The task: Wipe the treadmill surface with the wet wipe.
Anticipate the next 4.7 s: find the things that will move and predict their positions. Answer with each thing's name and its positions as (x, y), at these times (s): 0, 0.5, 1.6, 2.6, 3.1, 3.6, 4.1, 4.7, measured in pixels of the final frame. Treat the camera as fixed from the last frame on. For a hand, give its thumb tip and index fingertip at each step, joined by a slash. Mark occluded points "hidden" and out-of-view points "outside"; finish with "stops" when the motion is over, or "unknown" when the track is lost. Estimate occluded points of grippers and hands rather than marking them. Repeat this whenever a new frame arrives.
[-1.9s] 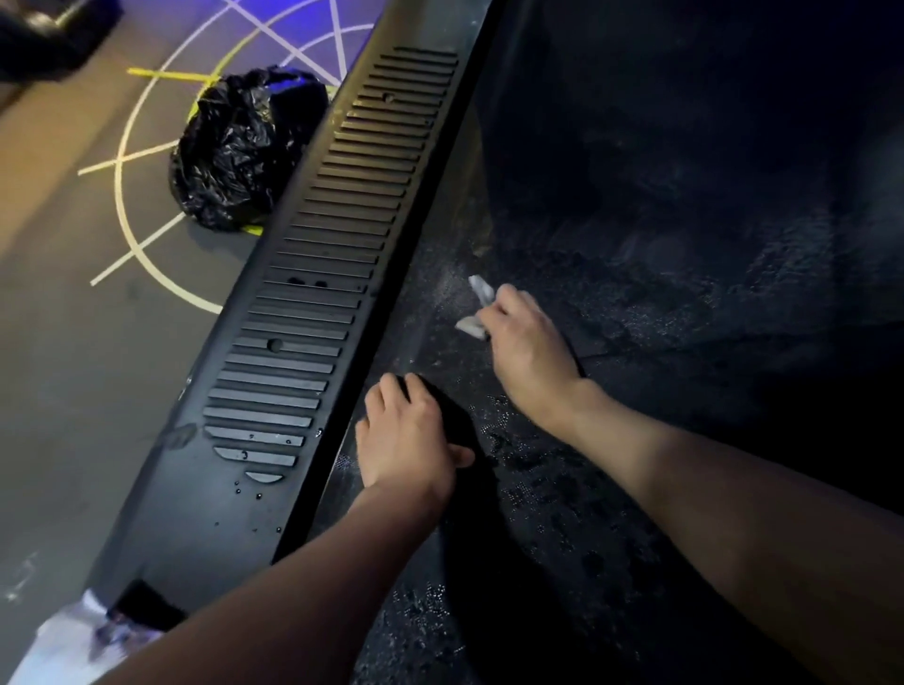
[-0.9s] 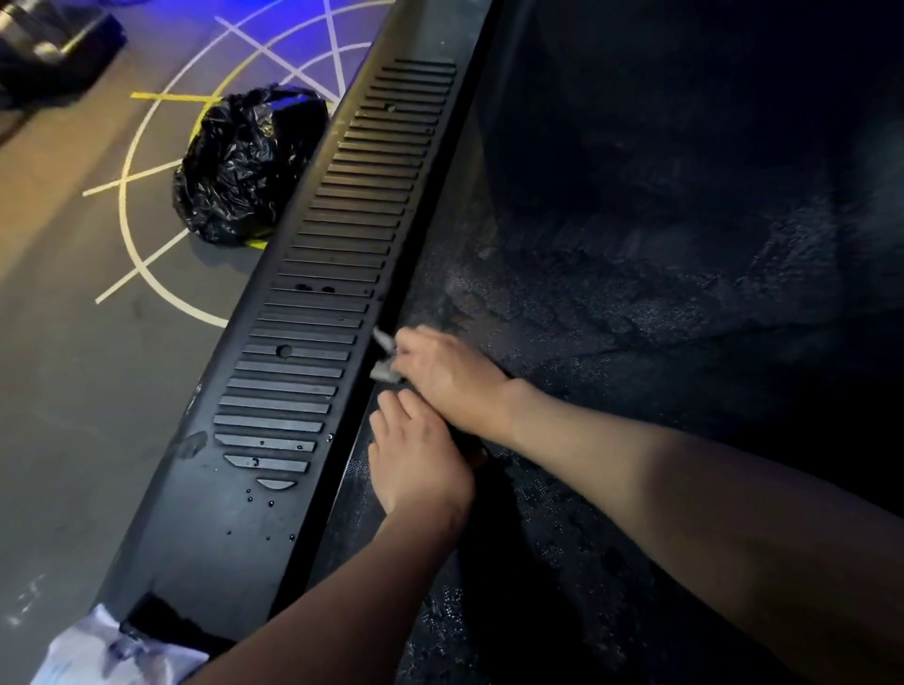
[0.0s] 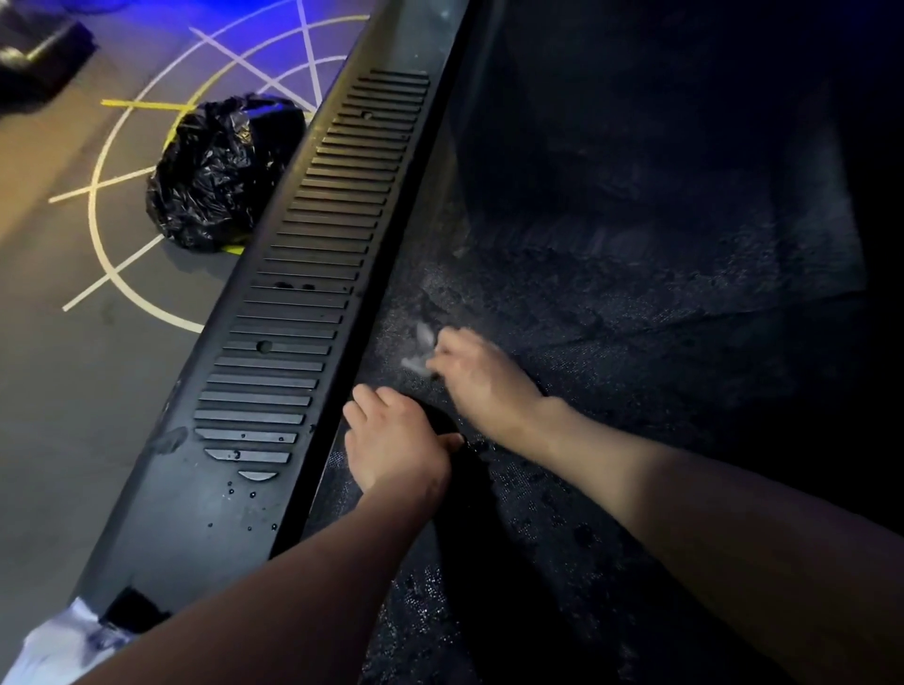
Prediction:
crumpled grey-white wet wipe: (422, 350) (474, 346) (533, 405) (630, 400) (674, 420) (798, 403) (820, 466) (816, 511)
left hand: (452, 427)/(387, 397) (456, 431)/(407, 396) (540, 459)/(494, 400) (626, 496)/(565, 405) (696, 533)/(600, 406) (694, 536)/(693, 452) (763, 611)/(698, 452) (690, 568)/(688, 441)
right hand: (451, 366)/(439, 369) (491, 359)/(472, 366) (570, 420)/(557, 430) (654, 421)/(643, 415) (707, 455)/(680, 433) (833, 442)/(801, 415) (864, 500)/(832, 483) (852, 549)/(822, 538)

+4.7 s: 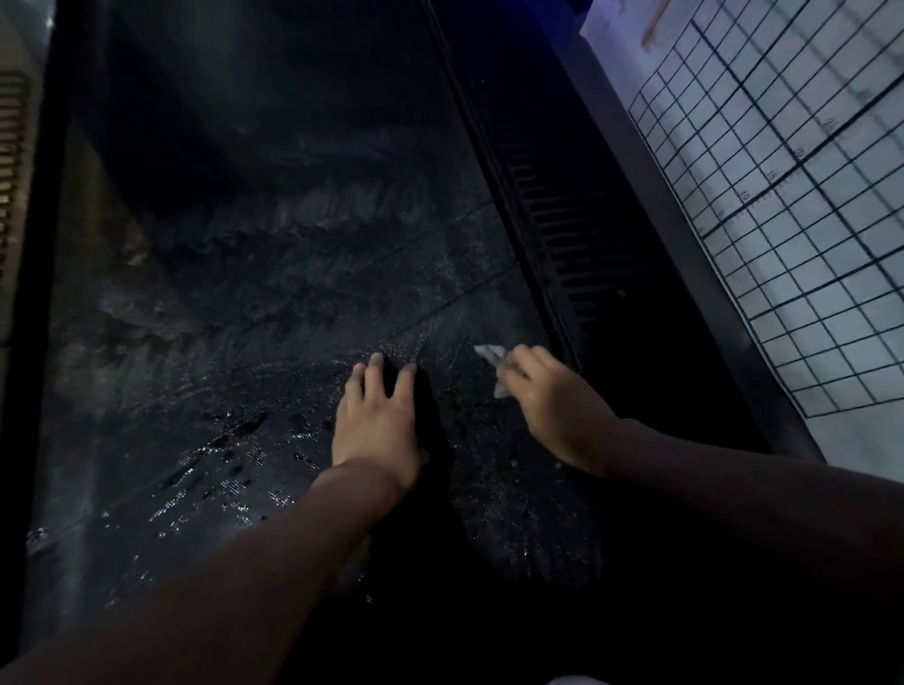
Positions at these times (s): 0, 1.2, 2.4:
crumpled grey-white wet wipe: (496, 366) (368, 388) (288, 410)
left hand: (431, 450)/(400, 354) (353, 448)/(292, 386) (288, 451)/(193, 415)
right hand: (518, 381)/(507, 383) (399, 401)/(363, 390) (324, 416)/(295, 418)

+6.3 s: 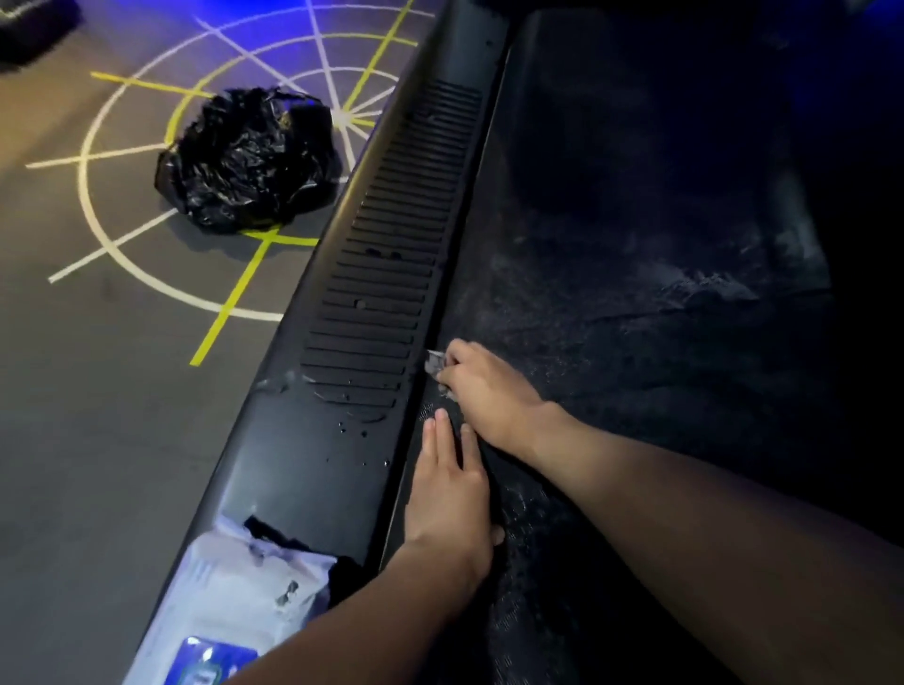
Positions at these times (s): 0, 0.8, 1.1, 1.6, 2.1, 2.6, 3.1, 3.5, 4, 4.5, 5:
crumpled grey-white wet wipe: (438, 369) (446, 388) (453, 395) (513, 369) (523, 409) (581, 380) (596, 434) (618, 423) (656, 397) (671, 436) (718, 428)
left hand: (496, 505)/(451, 406) (493, 527)/(465, 412) (494, 526)/(456, 437) (565, 534)/(473, 418) (552, 528)/(507, 441) (575, 521)/(513, 424) (648, 545)/(573, 436) (621, 513)/(546, 411) (640, 521)/(581, 432) (661, 523)/(632, 447) (722, 535)/(640, 416)
right hand: (459, 373)/(444, 370) (459, 407)/(466, 416) (478, 422)/(479, 423) (532, 382)/(516, 375) (555, 430)/(542, 426) (604, 398)/(580, 374) (621, 443)/(607, 449) (635, 440)/(632, 438) (687, 417)/(666, 414) (706, 455)/(691, 456) (741, 451)/(723, 451)

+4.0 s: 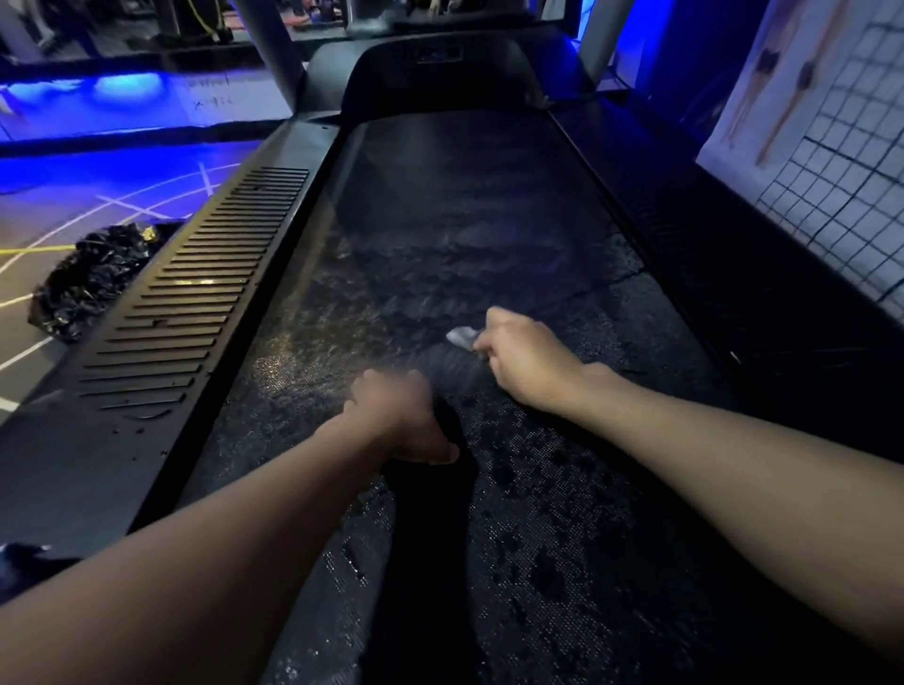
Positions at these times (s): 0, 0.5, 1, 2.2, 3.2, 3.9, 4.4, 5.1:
crumpled grey-white wet wipe: (465, 339) (483, 367) (526, 350) (632, 326) (637, 373) (576, 392) (557, 378) (493, 399)
left hand: (466, 456)/(406, 394) (493, 456)/(458, 395) (553, 447)/(454, 360) (610, 445)/(544, 361) (610, 476)/(563, 399) (576, 505)/(522, 411) (554, 511)/(499, 410) (496, 517)/(439, 425)
right hand: (497, 349)/(483, 356) (520, 376)/(510, 384) (553, 364)/(540, 372) (668, 344)/(642, 344) (670, 392)/(646, 391) (603, 414)/(596, 412) (575, 389)/(554, 386) (514, 402)/(487, 400)

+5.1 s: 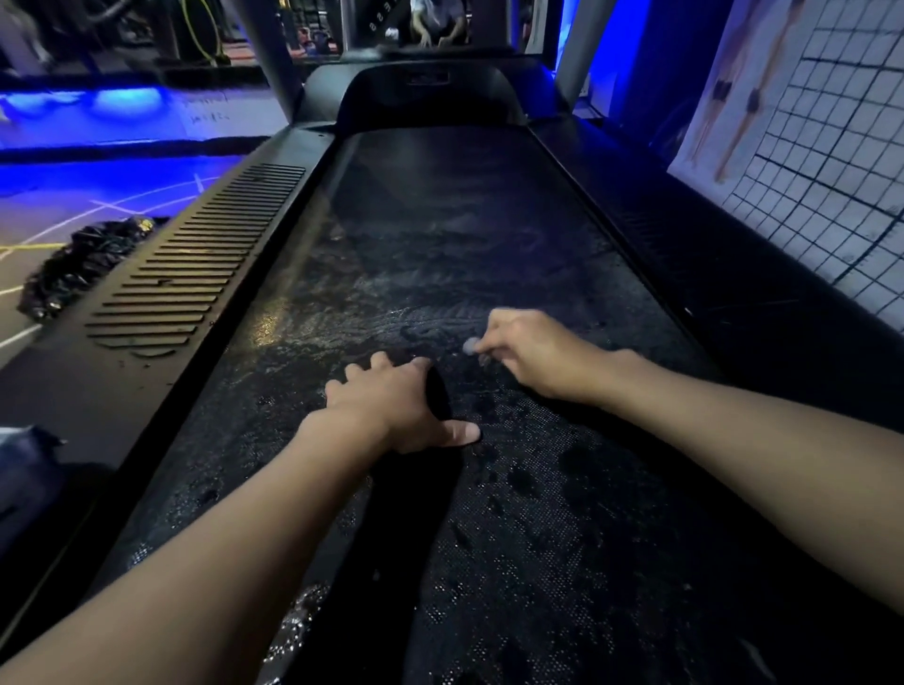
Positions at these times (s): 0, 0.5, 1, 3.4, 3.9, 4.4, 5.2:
crumpled grey-white wet wipe: (476, 349) (427, 358) (415, 335) (246, 396) (319, 376) (318, 425) (406, 382)
left hand: (478, 438)/(427, 370) (414, 445)/(368, 398) (360, 445)/(308, 395) (288, 484)/(260, 478) (308, 471)/(270, 437) (364, 486)/(293, 432) (419, 507)/(337, 433)
right hand: (495, 351)/(470, 351) (461, 359)/(439, 366) (430, 338)/(409, 340) (257, 410)/(266, 412) (324, 378)/(314, 386) (339, 439)/(334, 441) (420, 384)/(412, 394)

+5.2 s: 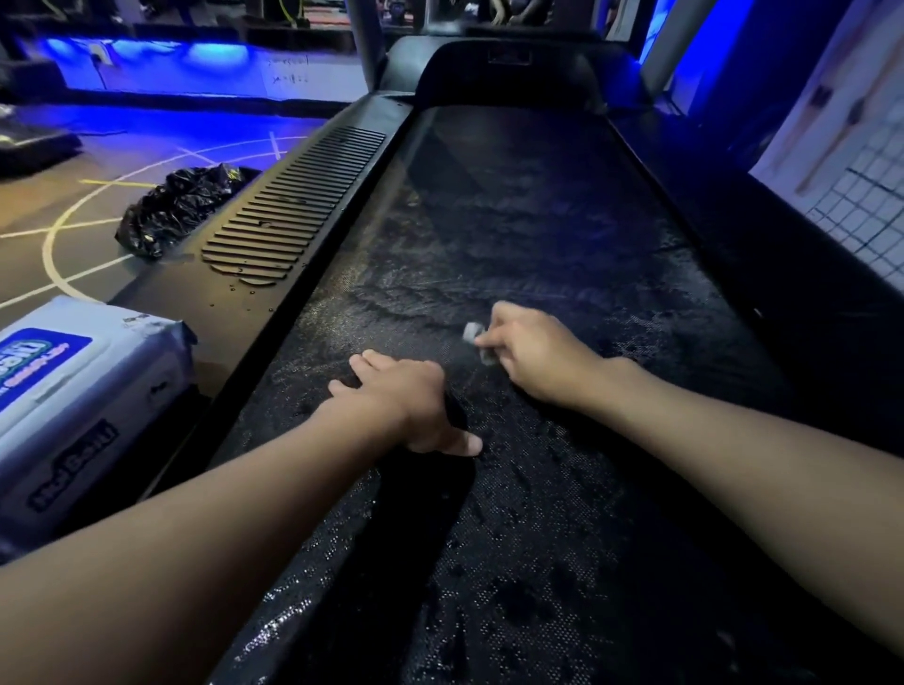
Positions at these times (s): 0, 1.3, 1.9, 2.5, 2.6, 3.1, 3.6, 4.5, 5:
crumpled grey-white wet wipe: (477, 339) (553, 374) (615, 370) (689, 363) (703, 373) (709, 401) (764, 436) (738, 395) (670, 435)
left hand: (481, 447)/(409, 375) (592, 464)/(535, 362) (640, 478)/(591, 368) (636, 486)/(624, 384) (634, 485)/(624, 384) (634, 482)/(623, 392) (635, 480)/(623, 405) (638, 480)/(624, 405) (644, 485)/(619, 425)
right hand: (490, 342)/(480, 350) (577, 393)/(549, 390) (649, 390)/(607, 381) (723, 385)/(682, 373) (736, 391)/(694, 380) (733, 422)/(708, 409) (802, 418)/(743, 394) (755, 409)/(724, 395) (705, 462)/(666, 444)

